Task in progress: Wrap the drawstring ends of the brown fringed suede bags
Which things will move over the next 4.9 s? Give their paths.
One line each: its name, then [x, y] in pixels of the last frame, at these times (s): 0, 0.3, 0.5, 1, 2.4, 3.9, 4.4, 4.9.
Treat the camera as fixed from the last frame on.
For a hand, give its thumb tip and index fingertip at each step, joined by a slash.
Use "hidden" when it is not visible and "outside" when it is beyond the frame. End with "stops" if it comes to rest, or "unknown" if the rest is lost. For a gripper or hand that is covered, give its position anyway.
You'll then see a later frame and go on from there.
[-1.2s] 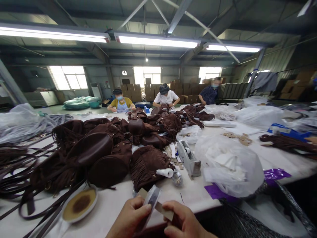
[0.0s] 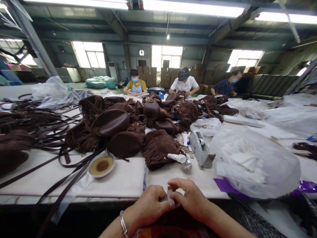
coiled strap in clear plastic sleeve: [169, 197] [169, 201] [168, 202] [168, 203] [167, 202] hidden hidden [171, 184]
small strip of wrapping paper: [170, 195] [171, 199] [171, 201] [170, 203] hidden hidden hidden [171, 188]
left hand: [174, 206]/[167, 212] [172, 208]/[166, 212] [170, 209]/[167, 212] [170, 211]/[166, 212] [171, 207]/[167, 211] unknown
right hand: [174, 195]/[167, 188] [174, 193]/[170, 195] [174, 196]/[170, 199] [174, 196]/[170, 201] [173, 198]/[171, 202] [211, 147]/[213, 153] [213, 155]/[211, 158] [205, 168]/[205, 174]

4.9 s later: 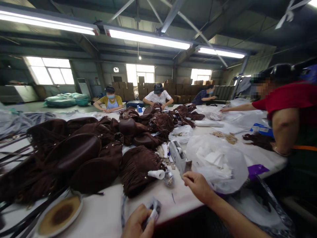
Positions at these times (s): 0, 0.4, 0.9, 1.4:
coiled strap in clear plastic sleeve: [153, 211] [148, 205] [147, 203] [144, 205]
small strip of wrapping paper: [154, 216] [151, 213] [153, 213] [147, 211]
left hand: [157, 213]/[156, 224] [151, 217]/[154, 220] [148, 220]/[153, 224] [148, 215]/[151, 218]
right hand: [184, 179]/[185, 186] [153, 211]/[159, 224] [150, 212]/[159, 221] [150, 215]/[154, 218]

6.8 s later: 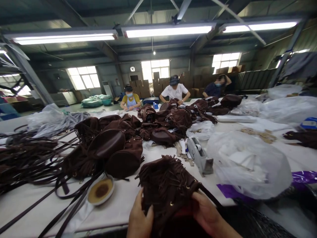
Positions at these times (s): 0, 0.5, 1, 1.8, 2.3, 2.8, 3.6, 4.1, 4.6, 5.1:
brown fringed suede bag: [166, 187] [157, 169] [157, 174] [158, 174] [157, 176] [157, 177] [157, 179] [159, 181] [160, 179] [161, 182]
left hand: [151, 205]/[143, 188] [157, 189]/[157, 187] [166, 186]/[169, 192] [170, 189]/[172, 198] [167, 191]/[169, 199] [168, 196]/[168, 201] [172, 197]/[172, 206] [175, 199]/[175, 210] [170, 196]/[177, 202] [176, 208]/[178, 208]
right hand: [188, 190]/[182, 186] [171, 186]/[173, 181] [174, 211]/[166, 212] [162, 200]/[163, 212] [168, 199]/[169, 211] [174, 185]/[175, 197] [177, 180]/[172, 185] [178, 174]/[178, 176] [183, 182]/[180, 188] [175, 209]/[177, 223]

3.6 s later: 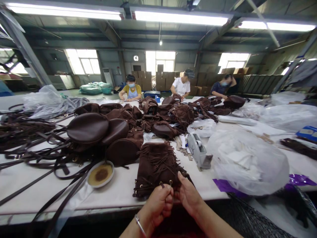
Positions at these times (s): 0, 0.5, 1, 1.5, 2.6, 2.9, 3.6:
brown fringed suede bag: [158, 169] [160, 171] [160, 169] [162, 171] stops
left hand: [173, 185]/[171, 194] [176, 187]/[174, 197] [170, 184]/[176, 191] [176, 195]/[177, 196] [174, 191]/[179, 195] [175, 196]/[179, 199] [175, 195]/[178, 203]
right hand: [177, 171]/[172, 175] [178, 166]/[178, 168] [182, 173]/[179, 178] [174, 197]/[174, 209] [172, 206]/[172, 218] [172, 208]/[174, 221] [171, 214]/[176, 232]

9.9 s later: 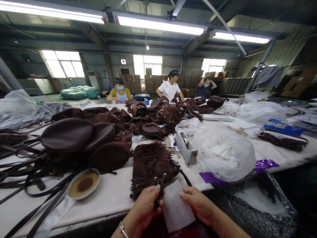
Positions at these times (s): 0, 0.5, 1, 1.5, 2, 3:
white tissue paper sheet: [177, 206] [168, 203] [170, 209] [162, 198] [163, 199] [166, 196]
left hand: [162, 185]/[163, 193] [158, 197]/[156, 193] [160, 200]/[162, 201] [158, 205]/[160, 202] [155, 191]/[157, 197] [166, 189]/[166, 194]
right hand: [178, 194]/[175, 199] [168, 193]/[165, 195] [170, 199]/[164, 199] [162, 185]/[157, 188] [159, 191]/[158, 190] [166, 193]/[166, 193]

